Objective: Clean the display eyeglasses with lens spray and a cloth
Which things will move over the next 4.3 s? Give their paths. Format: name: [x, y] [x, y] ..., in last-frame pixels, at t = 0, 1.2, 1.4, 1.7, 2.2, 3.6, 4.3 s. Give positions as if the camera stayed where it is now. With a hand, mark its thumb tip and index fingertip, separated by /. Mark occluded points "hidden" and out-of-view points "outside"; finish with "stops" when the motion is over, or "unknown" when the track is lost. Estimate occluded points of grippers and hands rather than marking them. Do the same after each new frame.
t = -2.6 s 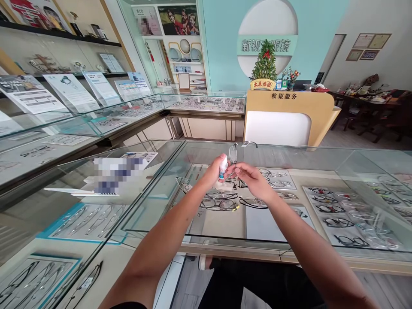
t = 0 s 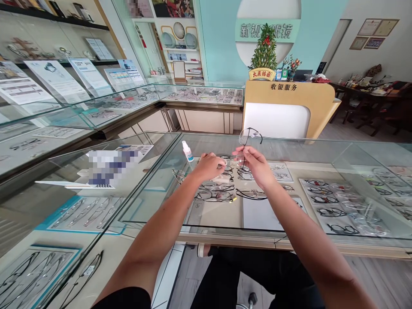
cream cleaning cloth: [218, 174] [214, 158] [209, 154] hidden hidden hidden hidden
black half-rim eyeglasses: [245, 148] [240, 149] [232, 153] [230, 154] [234, 155] [229, 158] [227, 158]
left hand: [222, 168]/[224, 172] [204, 137]/[201, 140] [202, 134]/[194, 141] [212, 139]/[203, 146] [222, 145]/[213, 151] [233, 155]/[228, 157] [224, 145]/[223, 161]
right hand: [243, 149]/[238, 153] [239, 151]/[231, 156] [232, 157]/[225, 164] [227, 163]/[220, 169] [230, 158]/[225, 167] [230, 162]/[227, 172] [230, 164]/[227, 175]

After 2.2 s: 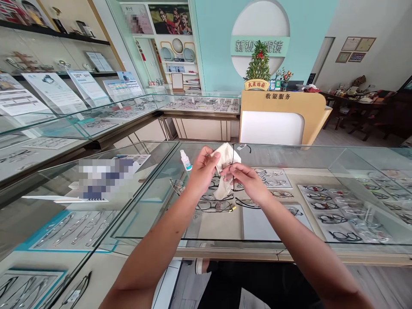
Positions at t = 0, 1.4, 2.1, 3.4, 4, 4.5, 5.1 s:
cream cleaning cloth: [225, 167] [231, 166] [231, 170] [227, 173] [227, 173] [231, 173] [235, 180]
black half-rim eyeglasses: [233, 163] [229, 167] [227, 167] [229, 167] [227, 168] [241, 156] [237, 158]
left hand: [222, 154]/[212, 160] [233, 164]/[228, 166] [223, 154]/[223, 169] [224, 157]/[221, 165] [223, 154]/[220, 167] [225, 155]/[226, 162] [235, 164]/[234, 176]
right hand: [229, 167]/[225, 176] [230, 171]/[226, 181] [229, 173]/[227, 184] [233, 169]/[232, 180] [228, 173]/[227, 184] [242, 159]/[237, 164] [238, 161]/[231, 162]

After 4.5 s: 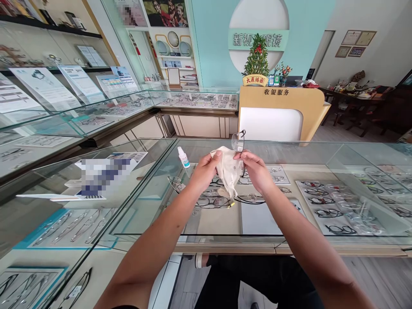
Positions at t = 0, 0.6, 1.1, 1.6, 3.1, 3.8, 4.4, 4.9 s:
cream cleaning cloth: [228, 169] [232, 176] [230, 177] [231, 177] [231, 177] [232, 175] [214, 167] [198, 168]
black half-rim eyeglasses: [239, 152] [235, 155] [233, 156] [236, 155] [236, 155] [238, 154] [248, 148] [249, 148]
left hand: [222, 151]/[224, 159] [232, 160]/[231, 172] [235, 161]/[233, 169] [240, 169]/[238, 167] [241, 166]/[235, 168] [239, 164]/[236, 168] [205, 141]/[207, 150] [203, 141]/[197, 139]
right hand: [240, 155]/[235, 160] [236, 158]/[228, 158] [233, 160]/[226, 161] [236, 158]/[230, 159] [235, 158]/[227, 159] [237, 157]/[229, 157] [251, 147]/[244, 149] [250, 147]/[244, 152]

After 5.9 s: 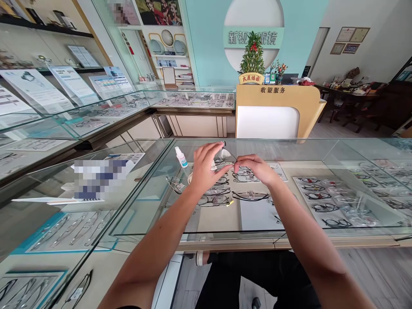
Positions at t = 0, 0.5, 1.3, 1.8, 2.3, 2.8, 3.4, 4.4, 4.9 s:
black half-rim eyeglasses: [230, 160] [230, 159] [223, 112] [228, 92] [235, 94] [236, 95] [233, 91] [233, 94] [233, 95]
left hand: [233, 165]/[225, 145] [233, 165]/[224, 146] [212, 123]/[182, 104] [220, 104]/[185, 80] [226, 109]/[193, 79] [226, 109]/[197, 79] [222, 108]/[193, 76] [226, 111]/[193, 81] [227, 113]/[194, 83]
right hand: [238, 164]/[237, 174] [237, 160]/[237, 172] [243, 134]/[251, 102] [253, 107]/[263, 76] [257, 107]/[267, 82] [260, 109]/[268, 83] [258, 106]/[268, 80] [260, 109]/[264, 83] [261, 109]/[261, 86]

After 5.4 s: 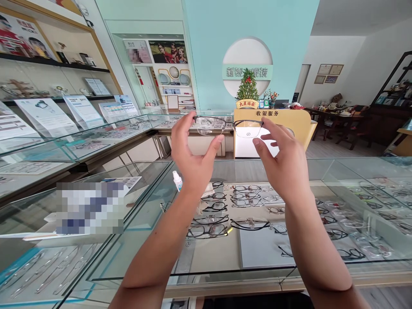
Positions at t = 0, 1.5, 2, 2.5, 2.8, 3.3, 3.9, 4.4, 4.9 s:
black half-rim eyeglasses: [229, 126] [227, 126] [231, 127] [232, 129] [231, 127] [231, 128] [236, 143] [241, 151] [242, 145]
left hand: [221, 138]/[194, 113] [219, 136]/[192, 114] [222, 138]/[196, 116] [225, 141]/[194, 120] [224, 141]/[193, 118] [223, 140]/[199, 117] [241, 151]/[229, 127] [238, 157]/[228, 130] [233, 142]/[232, 143]
right hand: [258, 140]/[255, 118] [260, 136]/[254, 119] [270, 125]/[260, 119] [271, 123]/[260, 122] [271, 123]/[258, 119] [267, 124]/[257, 121] [250, 145]/[248, 149] [243, 150]/[243, 156] [246, 144]/[244, 149]

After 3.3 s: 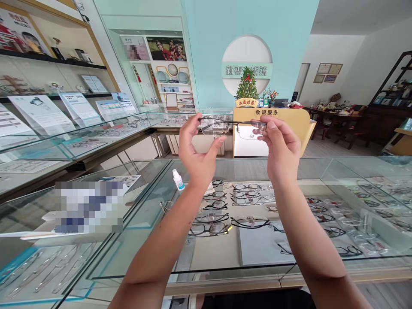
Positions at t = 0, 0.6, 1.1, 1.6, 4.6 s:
black half-rim eyeglasses: [232, 126] [237, 142] [242, 150] [242, 143] [249, 212]
left hand: [224, 138]/[199, 115] [241, 149]/[229, 125] [239, 156]/[229, 128] [234, 140]/[233, 141] unknown
right hand: [268, 122]/[258, 119] [250, 143]/[249, 148] [244, 148]/[244, 154] [246, 143]/[244, 147] [248, 149]/[278, 159]

